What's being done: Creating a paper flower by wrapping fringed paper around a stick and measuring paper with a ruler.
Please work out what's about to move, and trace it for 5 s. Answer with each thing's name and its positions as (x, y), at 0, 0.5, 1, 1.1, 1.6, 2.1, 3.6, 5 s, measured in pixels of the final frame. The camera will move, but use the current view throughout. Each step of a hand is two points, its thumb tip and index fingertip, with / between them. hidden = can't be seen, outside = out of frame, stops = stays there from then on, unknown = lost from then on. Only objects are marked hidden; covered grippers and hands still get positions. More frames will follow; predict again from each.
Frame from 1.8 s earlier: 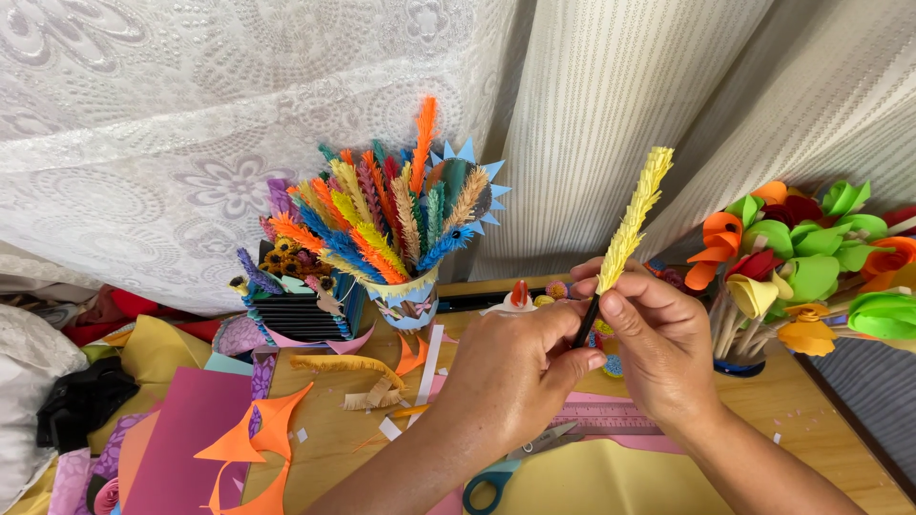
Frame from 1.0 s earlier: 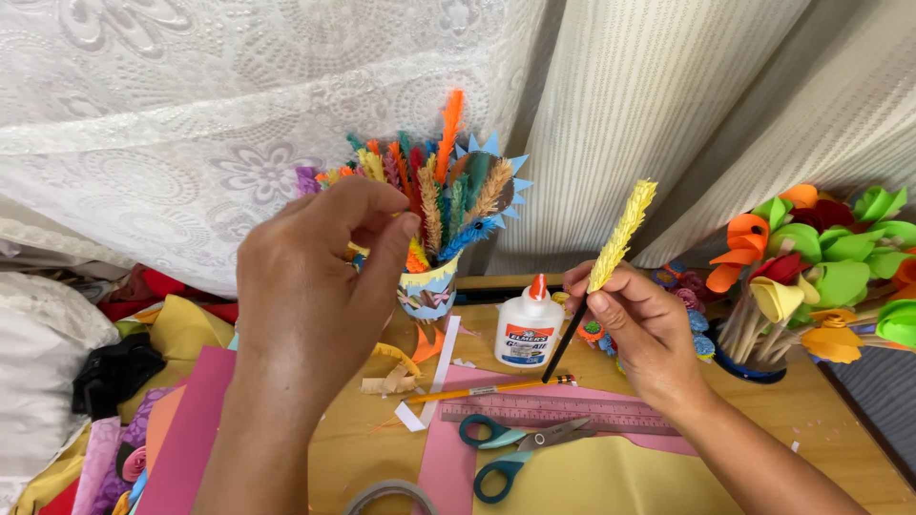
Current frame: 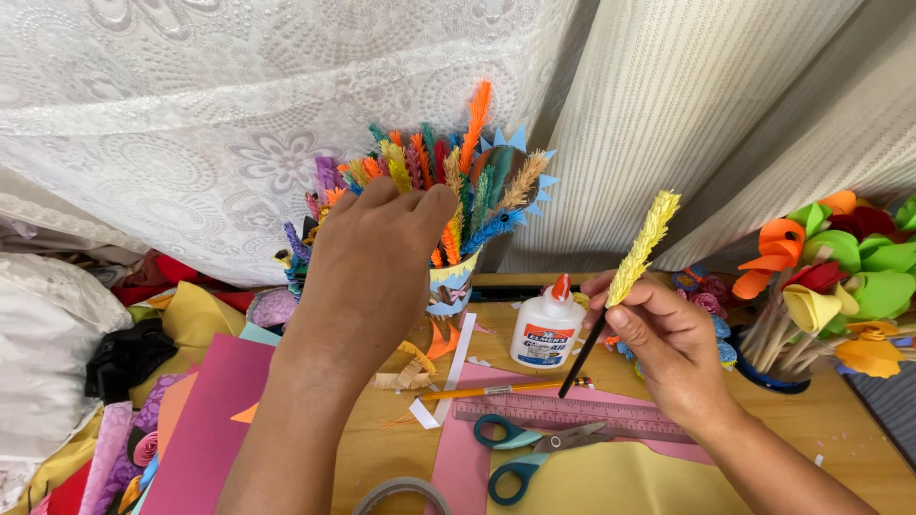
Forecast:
yellow fringed paper flower on black stick: (620, 288) (623, 288) (620, 291) (618, 291) (622, 288) (632, 278) (586, 324) (585, 326)
blue fringed paper flower on black stick: (396, 220) (396, 220) (402, 215) (388, 198) (381, 189) (252, 190) (569, 335) (451, 246)
left hand: (391, 254)/(436, 223) (412, 237)/(380, 193) (398, 206)/(389, 183) (375, 180)/(364, 173) (362, 147)/(360, 133) (210, 146)/(166, 115) (587, 301)/(587, 270) (445, 211)/(431, 172)
right hand: (613, 314)/(594, 309) (617, 313)/(597, 310) (615, 315)/(596, 310) (614, 315)/(595, 310) (616, 314)/(596, 309) (627, 300)/(606, 296) (588, 343)/(578, 346) (585, 350)/(569, 347)

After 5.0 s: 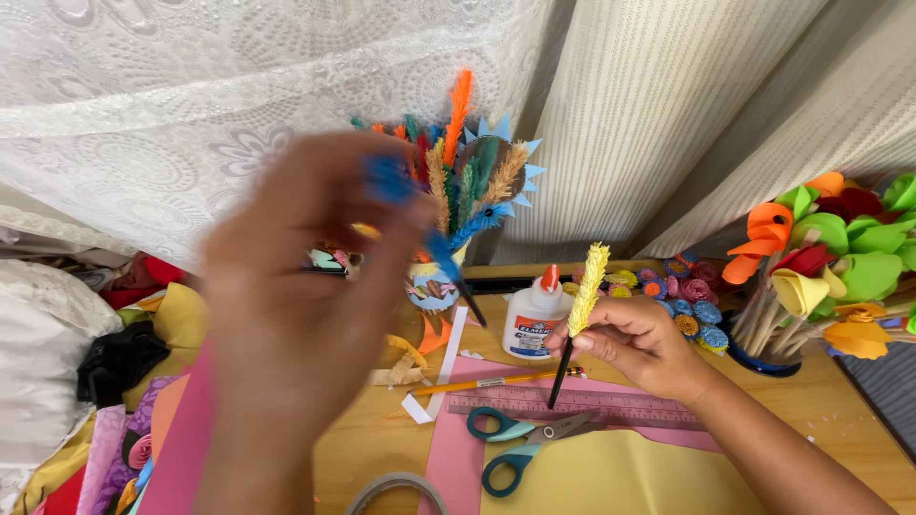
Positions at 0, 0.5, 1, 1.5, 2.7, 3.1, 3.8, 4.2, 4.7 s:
yellow fringed paper flower on black stick: (578, 318) (579, 318) (625, 292) (648, 278) (653, 366) (653, 370) (675, 412) (687, 404) (689, 383)
blue fringed paper flower on black stick: (432, 240) (399, 150) (402, 144) hidden (437, 217) stops
roll of white tape: (395, 504) (395, 504) (395, 504) (395, 504) (395, 504) (404, 510) (595, 403) (603, 430) (623, 405)
left hand: (423, 204)/(406, 163) (408, 156)/(378, 119) (414, 143)/(386, 116) (430, 159)/(402, 120) (510, 321)/(509, 327) (372, 475)/(377, 474) (553, 363)/(543, 351) (554, 404)/(558, 371) (622, 437)/(592, 410)
right hand: (578, 342)/(562, 339) (581, 342)/(562, 340) (624, 317)/(604, 316) (648, 299)/(626, 297) (658, 373)/(640, 382) (658, 380)/(641, 385) (681, 426)/(634, 404) (696, 415)/(674, 423) (696, 393)/(675, 396)

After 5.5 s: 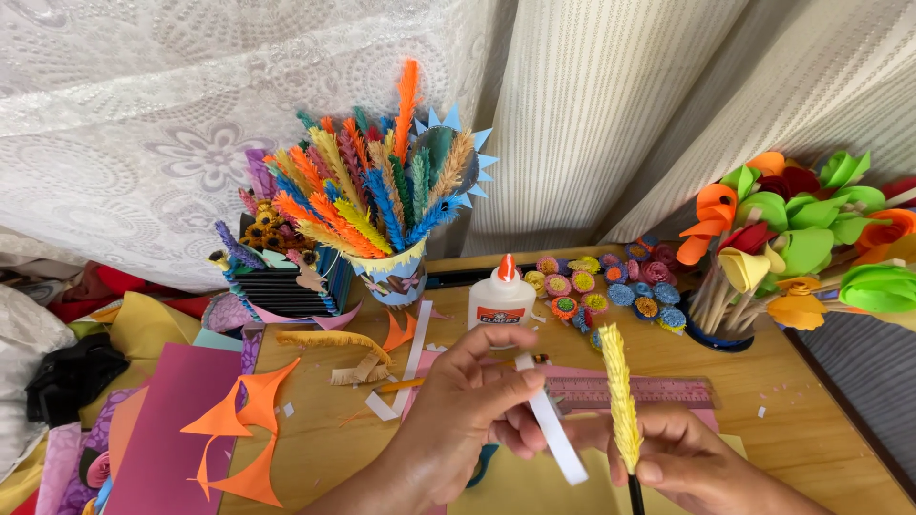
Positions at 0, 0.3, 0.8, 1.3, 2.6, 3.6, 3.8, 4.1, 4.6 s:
yellow fringed paper flower on black stick: (628, 455) (647, 409) (648, 424) (653, 456) (650, 394) (642, 405) stops
roll of white tape: (551, 421) (579, 430) (568, 401) (572, 396) (576, 419) (571, 432) stops
teal-handled scissors: (488, 448) (488, 448) (488, 448) (488, 448) (483, 423) (549, 382) (552, 384) (550, 384) (544, 382)
left hand: (541, 375)/(538, 345) (554, 391)/(555, 401) (584, 443)/(573, 442) (587, 444)/(574, 442) (449, 443)/(443, 431) (483, 399)/(486, 391) (483, 397)/(484, 387) (483, 394)/(479, 383) (486, 376)/(474, 382)
right hand: (642, 468)/(615, 480) (657, 422)/(633, 435) (651, 443)/(629, 441) (653, 474)/(628, 465) (654, 406)/(621, 401) (649, 419)/(623, 419) (649, 420)/(626, 421) stops

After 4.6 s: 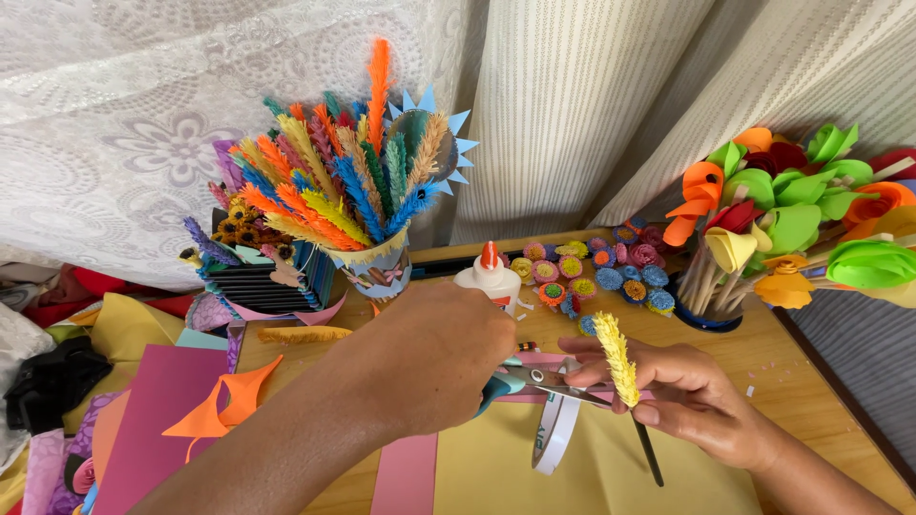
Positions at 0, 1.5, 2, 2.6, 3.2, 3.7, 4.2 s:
yellow fringed paper flower on black stick: (628, 398) (637, 362) (645, 396) (640, 414) (644, 367) (621, 370) (593, 373)
roll of white tape: (555, 429) (488, 412) stops
teal-handled scissors: (527, 376) (438, 414) stops
small piece of white tape: hidden (563, 349) (568, 359) (571, 365) (564, 368) (637, 376) (608, 339)
left hand: (470, 369)/(458, 376) (385, 415)/(408, 406) (540, 358)/(545, 347) (564, 356)/(558, 359) (552, 373)/(553, 372) (590, 398)/(623, 379) (563, 363)/(599, 347)
right hand: (638, 412)/(619, 417) (645, 375)/(620, 386) (653, 406)/(631, 418) (647, 428)/(622, 436) (655, 378)/(634, 385) (618, 412)/(622, 426) (654, 396)/(657, 359)

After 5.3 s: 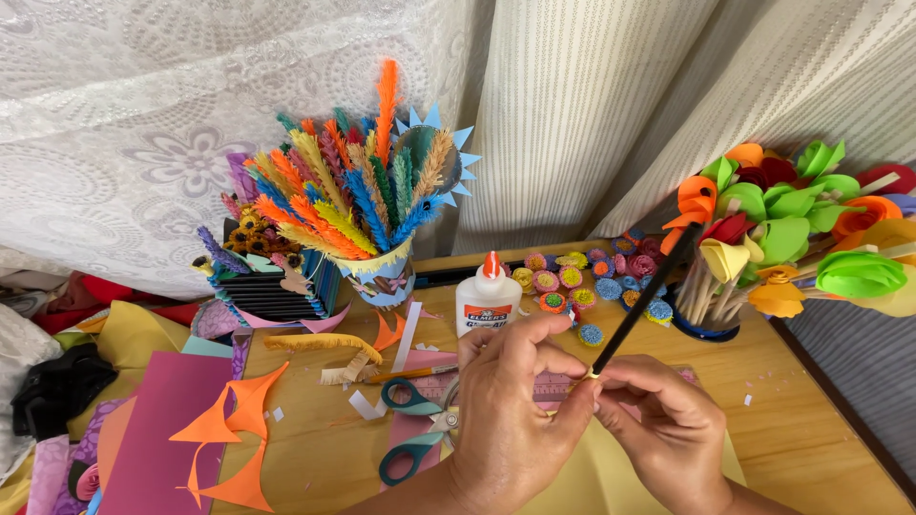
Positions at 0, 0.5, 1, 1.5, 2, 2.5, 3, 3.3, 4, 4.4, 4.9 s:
yellow fringed paper flower on black stick: (594, 372) (590, 369) (584, 366) (596, 366) (609, 367) (600, 371) (600, 376) (606, 380) (625, 363) (630, 366) (631, 370)
small piece of white tape: hidden (561, 297) (554, 292) (554, 292) (552, 294) (565, 294) (576, 300) (586, 302) (623, 373) (614, 376) (616, 376)
left hand: (594, 383)/(565, 326) (593, 375)/(562, 309) (580, 370)/(552, 303) (578, 365)/(550, 300) (588, 367)/(551, 304) (597, 380)/(563, 303) (592, 389)/(570, 315) (603, 389)/(581, 313) (601, 406)/(614, 379) (592, 392)/(609, 370) (581, 396)/(608, 379)
right hand: (594, 403)/(602, 376) (591, 404)/(596, 370) (595, 402)/(586, 369) (598, 397)/(603, 353) (621, 400)/(601, 363) (608, 403)/(597, 370) (616, 413)/(608, 377) (609, 407)/(607, 386) (627, 386)/(627, 365) (632, 391)/(634, 372) (631, 394)/(630, 379)

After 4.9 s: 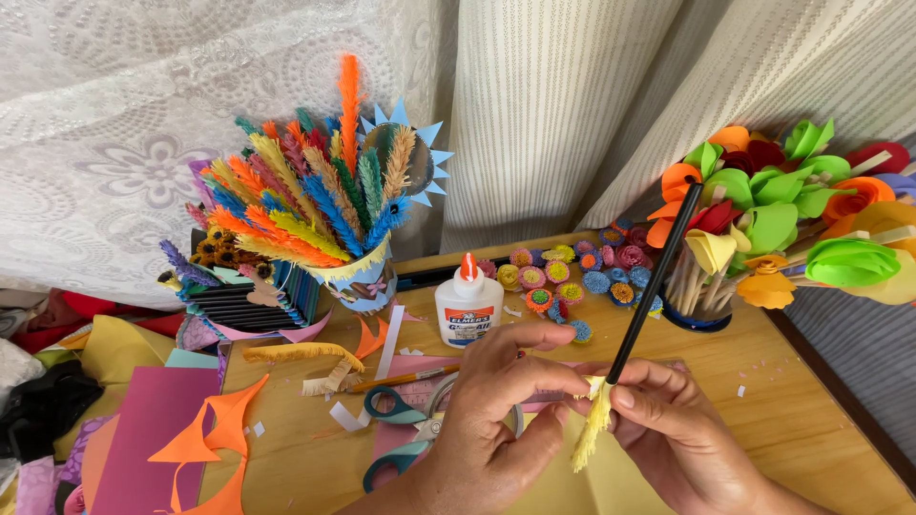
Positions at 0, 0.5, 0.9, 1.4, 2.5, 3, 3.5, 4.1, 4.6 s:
yellow fringed paper flower on black stick: (613, 375) (612, 381) (613, 385) (605, 399) (603, 408) (599, 382) (588, 383) stops
left hand: (559, 407)/(584, 391) (554, 405)/(579, 388) (563, 403)/(577, 387) (576, 391)/(569, 388) (582, 390)/(552, 392) (582, 388)/(572, 375) (571, 395)/(562, 397) (568, 399)/(572, 397) (571, 399)/(569, 397)
right hand: (616, 398)/(614, 382) (615, 402)/(612, 391) (616, 406)/(615, 391) (610, 418)/(604, 402) (606, 422)/(597, 401) (603, 405)/(600, 384) (593, 412)/(598, 385) (597, 403)/(597, 380) (595, 406)/(591, 385)

